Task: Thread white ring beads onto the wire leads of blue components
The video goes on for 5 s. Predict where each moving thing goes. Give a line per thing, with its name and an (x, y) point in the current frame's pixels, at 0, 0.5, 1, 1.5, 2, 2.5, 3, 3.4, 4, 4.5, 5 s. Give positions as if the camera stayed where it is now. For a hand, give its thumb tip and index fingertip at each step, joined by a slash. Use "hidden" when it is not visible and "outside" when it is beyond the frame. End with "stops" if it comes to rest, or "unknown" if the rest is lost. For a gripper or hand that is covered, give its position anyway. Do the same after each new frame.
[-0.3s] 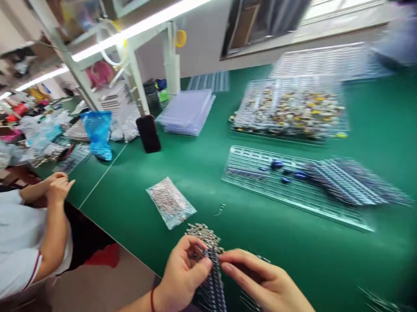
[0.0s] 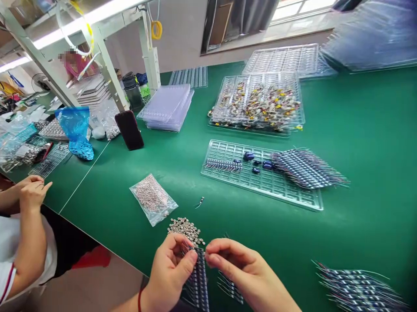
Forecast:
strip of blue components with wire leads: (199, 280) (205, 278) (206, 275) (205, 271) (211, 277) (211, 283) (211, 284) (210, 284) (210, 285) (211, 291) (210, 296)
left hand: (196, 253)/(192, 250) (201, 254)/(198, 253) (201, 256)/(199, 253) (202, 256)/(201, 256) (205, 262)/(207, 262) (208, 263)/(208, 267) (209, 263)/(206, 268) (209, 265)/(207, 270) (210, 266)/(209, 272) (211, 270)/(210, 278) (212, 273)/(209, 281)
right hand: (208, 256)/(206, 253) (212, 258)/(213, 256) (211, 256)/(213, 253) (213, 258)/(212, 256) (217, 260)/(213, 259) (216, 263)/(214, 261) (216, 265)/(215, 261) (215, 265)/(214, 261) (215, 268)/(217, 265) (218, 274)/(219, 268) (216, 277)/(216, 271)

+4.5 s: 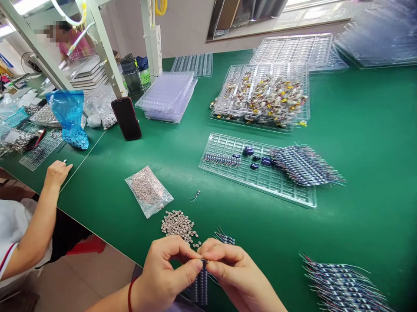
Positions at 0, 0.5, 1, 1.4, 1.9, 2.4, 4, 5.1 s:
strip of blue components with wire leads: (201, 283) (200, 288) (200, 296) (199, 300) (198, 302) (197, 304) (205, 281) (209, 289)
left hand: (202, 263)/(201, 270) (202, 266)/(199, 273) (208, 273)/(199, 277) (209, 274)/(199, 277) (211, 278)/(199, 278) (210, 277)/(198, 277) (201, 271)/(202, 276) (206, 274)/(206, 279)
right hand: (209, 267)/(210, 261) (207, 270)/(207, 264) (211, 267)/(207, 269) (209, 270)/(206, 271) (210, 273)/(205, 275) (208, 273)/(205, 279) (211, 273)/(204, 269) unknown

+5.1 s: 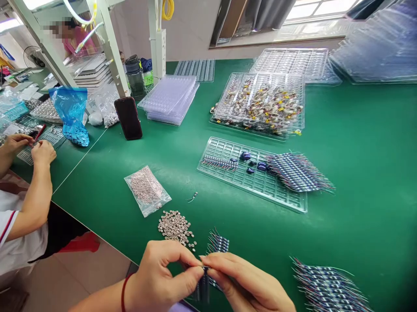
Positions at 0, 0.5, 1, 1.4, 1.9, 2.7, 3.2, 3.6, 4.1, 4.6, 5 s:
strip of blue components with wire leads: (203, 285) (205, 297) (201, 303) (203, 295) (200, 291) (198, 287) (193, 275) (191, 279) (188, 278) (193, 263) (197, 261)
single blue component with wire leads: hidden hidden hidden hidden hidden (196, 247) (194, 245) (190, 245) (201, 212) (201, 208) (201, 208)
left hand: (201, 271)/(201, 276) (204, 281)/(204, 283) (202, 283)/(204, 291) (201, 275)/(198, 282) (203, 267)/(191, 269) (201, 261)/(192, 250) (198, 263)/(187, 257) (192, 256)/(187, 260) (186, 253)/(182, 251) (184, 248)/(176, 247) (187, 250)/(180, 248)

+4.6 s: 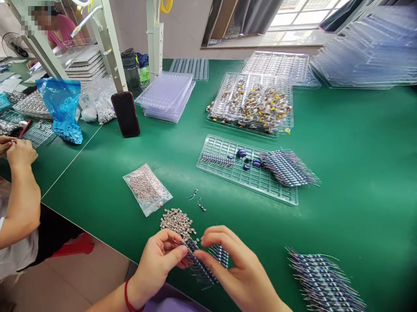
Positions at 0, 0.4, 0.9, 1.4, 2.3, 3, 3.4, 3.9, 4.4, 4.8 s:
strip of blue components with wire leads: (201, 263) (204, 259) (212, 269) (206, 266) (216, 280) (207, 264) (205, 250) (204, 266) (204, 256) (208, 251)
left hand: (191, 248)/(181, 247) (195, 250)/(185, 247) (197, 254)/(193, 248) (197, 256)/(194, 260) (197, 258)/(196, 266) (202, 258)/(196, 252) (203, 260)/(208, 242) (194, 247)/(197, 247) (188, 242)/(187, 240) (193, 246)/(189, 242)
right hand: (199, 246)/(204, 248) (195, 256)/(197, 254) (208, 255)/(201, 253) (201, 256)/(198, 257) (201, 253)/(204, 263) (212, 256)/(209, 255) (209, 263)/(199, 246) (213, 239)/(205, 240) (200, 253)/(196, 250) (211, 256)/(201, 251)

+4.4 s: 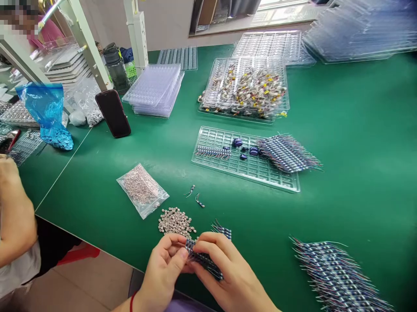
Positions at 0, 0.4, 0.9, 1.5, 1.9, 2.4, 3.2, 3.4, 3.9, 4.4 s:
strip of blue components with wire leads: (203, 259) (207, 254) (208, 239) (233, 242) (237, 246) (226, 253) (228, 257) stops
small white ring bead: hidden hidden hidden hidden hidden (212, 236) (215, 241) (215, 241) (217, 244) (218, 244)
left hand: (185, 246)/(186, 242) (191, 250)/(188, 244) (202, 261)/(192, 253) (187, 217)/(188, 217) (190, 216)/(194, 220) (216, 239)/(206, 229) (220, 247)/(209, 237) (220, 246)/(210, 238) (220, 250)/(209, 238) (218, 250)/(217, 243)
right hand: (199, 256)/(195, 253) (211, 258)/(199, 254) (222, 229)/(211, 223) (241, 222)/(230, 219) (241, 226)/(231, 227) (228, 238)/(219, 243) (229, 242)/(224, 251) (230, 243)/(224, 252) (230, 248)/(229, 255) (228, 248)/(226, 256)

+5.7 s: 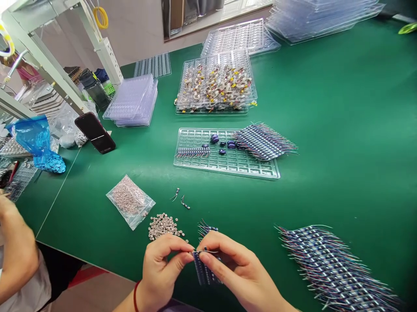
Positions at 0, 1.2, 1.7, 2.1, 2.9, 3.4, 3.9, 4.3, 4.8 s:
strip of blue components with wire leads: (204, 268) (205, 273) (205, 273) (206, 274) (207, 276) (207, 275) (209, 281) (211, 285) (212, 286)

